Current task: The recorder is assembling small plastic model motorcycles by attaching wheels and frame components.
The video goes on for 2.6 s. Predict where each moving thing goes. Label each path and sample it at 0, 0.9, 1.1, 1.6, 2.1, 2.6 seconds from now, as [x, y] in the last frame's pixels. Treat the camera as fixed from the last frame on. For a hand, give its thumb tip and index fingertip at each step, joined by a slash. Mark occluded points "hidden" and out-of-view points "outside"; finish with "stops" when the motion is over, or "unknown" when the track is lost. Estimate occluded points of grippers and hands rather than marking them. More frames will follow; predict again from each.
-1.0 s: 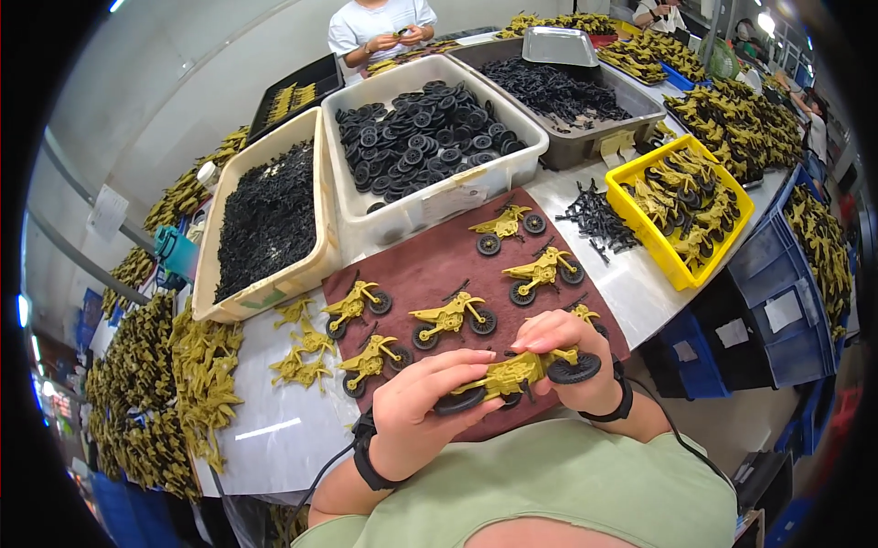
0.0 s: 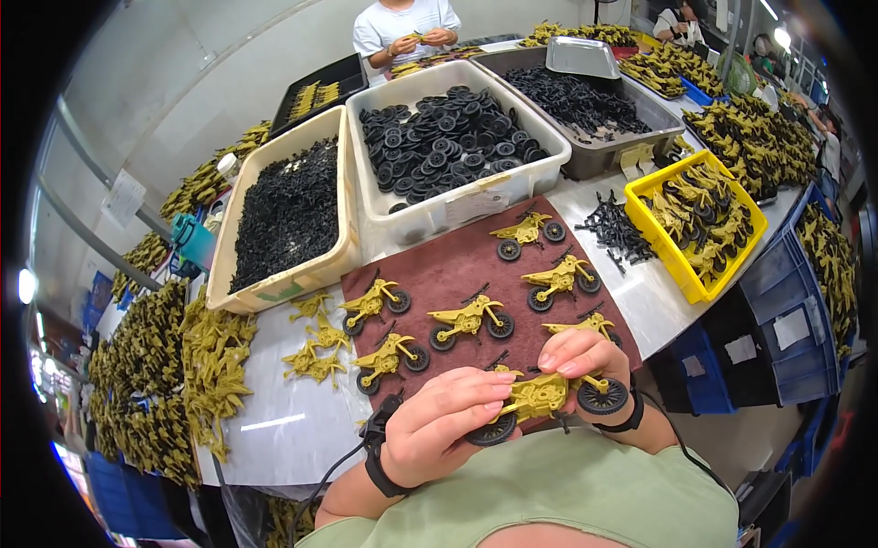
yellow toy motorcycle with black wheels: [539, 397] [511, 387] [506, 387] stops
left hand: [518, 435]/[503, 405] [483, 420]/[475, 377] [484, 416]/[473, 377] [477, 416]/[470, 378] [479, 408]/[471, 377] [452, 390]/[457, 351]
right hand: [553, 418]/[562, 375] [569, 382]/[568, 361] [593, 375]/[584, 310] [534, 406]/[533, 360] [527, 408]/[530, 360] [524, 361]/[515, 336]

